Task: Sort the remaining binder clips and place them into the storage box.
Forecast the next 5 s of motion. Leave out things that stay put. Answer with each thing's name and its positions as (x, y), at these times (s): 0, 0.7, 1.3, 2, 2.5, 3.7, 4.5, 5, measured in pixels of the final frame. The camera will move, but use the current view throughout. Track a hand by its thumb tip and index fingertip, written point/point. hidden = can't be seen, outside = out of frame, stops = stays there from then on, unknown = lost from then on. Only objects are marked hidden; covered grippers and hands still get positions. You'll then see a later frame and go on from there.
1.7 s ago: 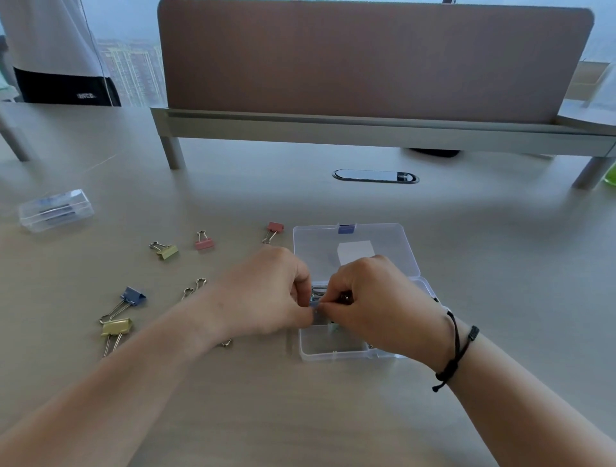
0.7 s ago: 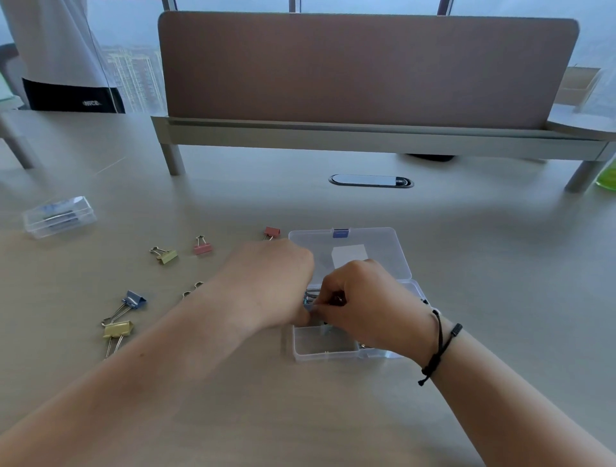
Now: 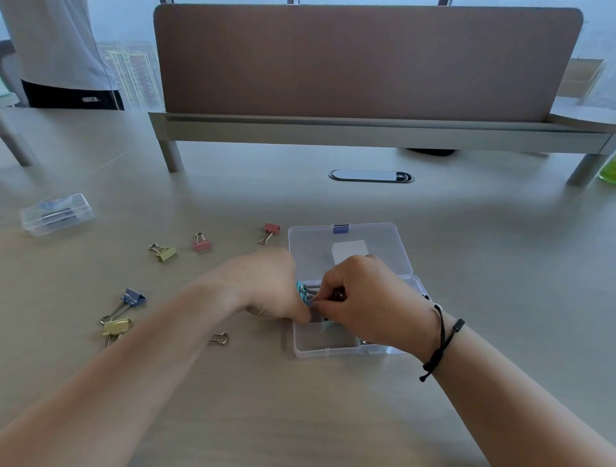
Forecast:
small blue binder clip: (312, 304) (311, 305) (315, 271) (311, 271) (309, 299) (314, 305) stops
left hand: (301, 317)/(276, 303) (312, 311)/(277, 312) (310, 295)/(289, 301) (321, 266)/(309, 275) (307, 303)/(298, 308) (304, 261)/(292, 256) (308, 268)/(324, 262) (317, 272)/(313, 287)
right hand: (312, 298)/(316, 309) (310, 302)/(315, 309) (319, 279)/(319, 267) (308, 277)/(309, 269) (309, 302)/(311, 301) (320, 294)/(309, 301) (305, 278)/(305, 259) (310, 285)/(311, 273)

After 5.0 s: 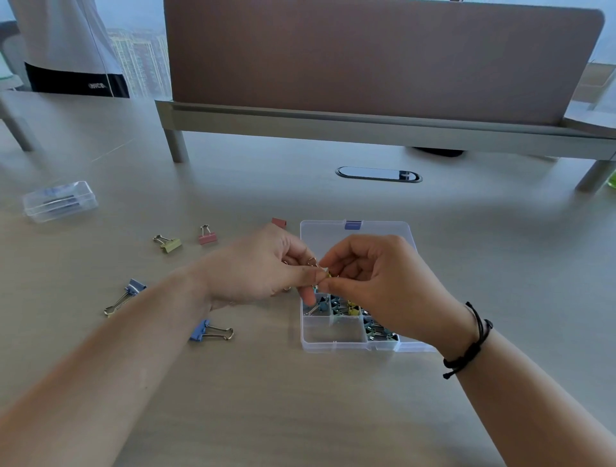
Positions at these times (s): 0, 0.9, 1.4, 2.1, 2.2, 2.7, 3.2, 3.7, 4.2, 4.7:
small yellow binder clip: (322, 273) (306, 292) (312, 306) (321, 305) (320, 306) (315, 309) (311, 312) (311, 312) hidden hidden
left hand: (327, 270)/(322, 285) (310, 287)/(312, 286) (312, 301)/(311, 305) (312, 303)/(310, 304) (316, 302)/(309, 305) (318, 302)/(295, 306) (301, 262)/(327, 264) (345, 272)/(344, 247) (321, 308)/(313, 289) (312, 304)/(306, 310)
right hand: (319, 283)/(322, 270) (319, 299)/(324, 303) (320, 295)/(323, 300) (329, 293)/(320, 299) (332, 294)/(321, 301) (329, 299)/(317, 305) (319, 285)/(320, 294) (311, 287)/(332, 287) (332, 260)/(341, 261) (337, 276)/(336, 268)

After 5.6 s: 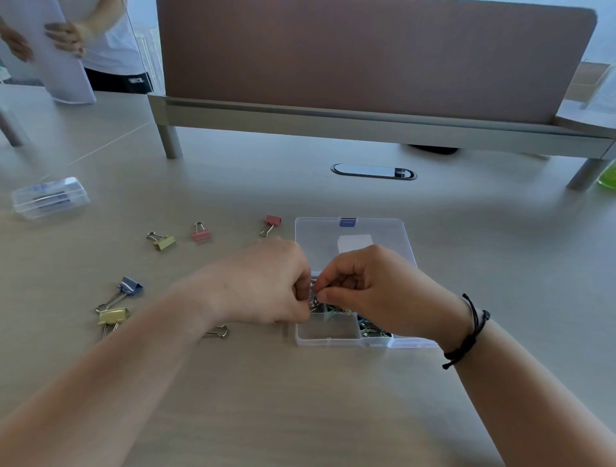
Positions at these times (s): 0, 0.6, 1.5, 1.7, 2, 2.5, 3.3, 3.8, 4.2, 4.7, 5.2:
small pink binder clip: (315, 293) (309, 299) (306, 303) (309, 304) (310, 306) (314, 304) hidden hidden hidden hidden hidden
left hand: (300, 305)/(297, 307) (300, 298)/(302, 304) (295, 297)/(302, 302) (299, 301)/(305, 307) (298, 306)/(304, 309) (305, 302)/(310, 300) (321, 325)/(310, 299) (325, 317)/(313, 286) (321, 310)/(312, 287) (313, 306)/(299, 295) (293, 302)/(291, 287)
right hand: (319, 292)/(316, 293) (318, 290)/(313, 297) (313, 294)/(308, 307) (315, 292)/(309, 307) (314, 298)/(316, 302) (321, 307)/(312, 311) (308, 309)/(304, 293) (315, 304)/(312, 270) (313, 311)/(310, 279) (315, 308)/(307, 282) (297, 307)/(293, 280)

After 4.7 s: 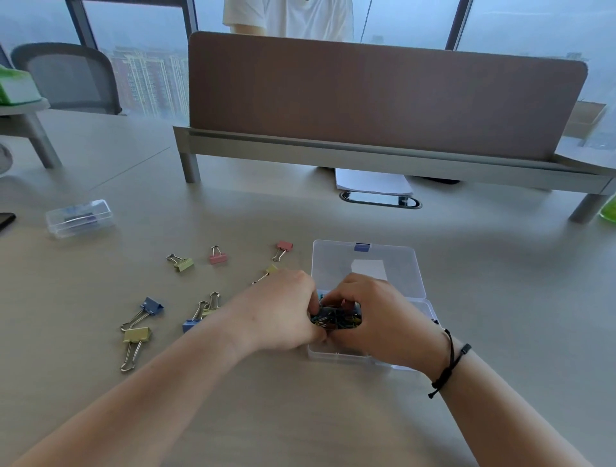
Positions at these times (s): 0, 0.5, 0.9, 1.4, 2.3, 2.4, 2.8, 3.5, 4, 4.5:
pink binder clip: (284, 247) (284, 247) (281, 247) (282, 262) (281, 268) (276, 266) (280, 276) (392, 279) (380, 283) (373, 286)
teal binder clip: hidden hidden (232, 293) (232, 293) (232, 293) (232, 293) (226, 279) (313, 280) (334, 278) (319, 275)
left hand: (323, 332)/(310, 321) (305, 328)/(303, 312) (265, 267)/(268, 254) (255, 278)/(264, 269) (256, 258)/(248, 264) (252, 303)/(245, 286) (242, 287)/(236, 278) (322, 289)/(327, 279) (338, 285)/(336, 278) (322, 286)/(324, 273)
right hand: (325, 333)/(317, 308) (308, 333)/(305, 306) (289, 243)/(269, 237) (292, 252)/(282, 257) (284, 263)/(266, 264) (274, 262)/(261, 256) (274, 276)/(268, 278) (389, 287)/(390, 273) (380, 289)/(380, 277) (369, 294)/(371, 282)

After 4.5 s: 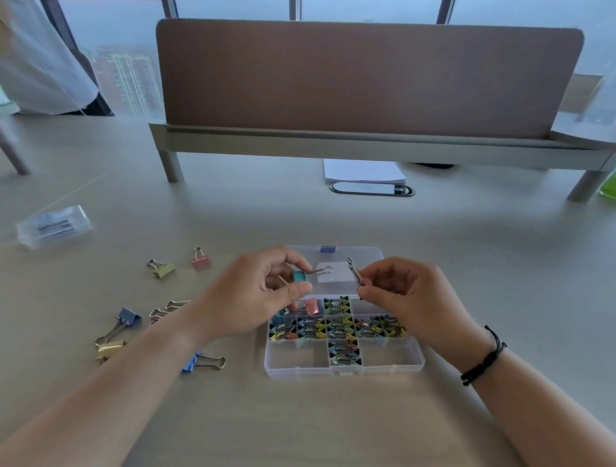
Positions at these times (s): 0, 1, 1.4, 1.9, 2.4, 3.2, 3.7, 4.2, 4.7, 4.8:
pink binder clip: (364, 282) (380, 295) (391, 282) (378, 278) (369, 282) (355, 312) (356, 314) hidden hidden hidden
teal binder clip: (300, 276) (302, 284) (305, 274) (307, 277) (313, 284) (314, 287) (314, 285) (365, 296) (367, 305) (366, 305)
yellow binder clip: hidden hidden (267, 286) (274, 287) (279, 292) (281, 295) (280, 294) hidden hidden hidden
left hand: (307, 286)/(309, 272) (309, 296)/(313, 281) (312, 286)/(313, 268) (314, 290)/(316, 271) (321, 296)/(324, 272) (322, 300)/(325, 274) (322, 298)/(326, 273) (369, 307)/(366, 293) (380, 318)/(368, 299) (379, 321)/(367, 300)
right hand: (359, 292)/(361, 279) (375, 308)/(368, 291) (381, 291)/(385, 278) (373, 282)/(382, 285) (371, 284)/(361, 284) (361, 298)/(369, 295) (383, 303)/(361, 311) (410, 297)/(379, 303) (398, 297)/(378, 302) (395, 299)/(380, 303)

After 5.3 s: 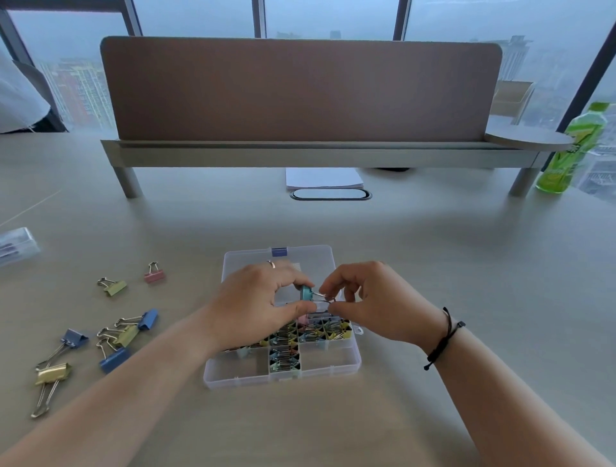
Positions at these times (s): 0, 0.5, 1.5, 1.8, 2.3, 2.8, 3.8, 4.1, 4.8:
teal binder clip: (307, 294) (301, 304) (304, 309) stops
yellow binder clip: hidden hidden (321, 259) (328, 267) (327, 273) (335, 310) stops
yellow binder clip: (115, 287) (115, 287) (115, 287) (115, 287) (115, 287) (115, 287) (115, 287) (116, 294) (65, 291)
left hand: (319, 304)/(316, 285) (314, 313)/(309, 296) (324, 263)/(348, 248) (333, 280)/(342, 258) (330, 279)/(329, 273) (298, 306)/(320, 310) (98, 298)/(116, 272) (109, 303)/(124, 285) (77, 290)/(94, 289)
right hand: (328, 305)/(319, 295) (324, 306)/(319, 305) (332, 274)/(334, 268) (330, 272)/(332, 271) (337, 276)/(336, 266) (331, 313)/(332, 309) (134, 348)/(130, 301) (105, 354)/(94, 325) (121, 346)/(119, 331)

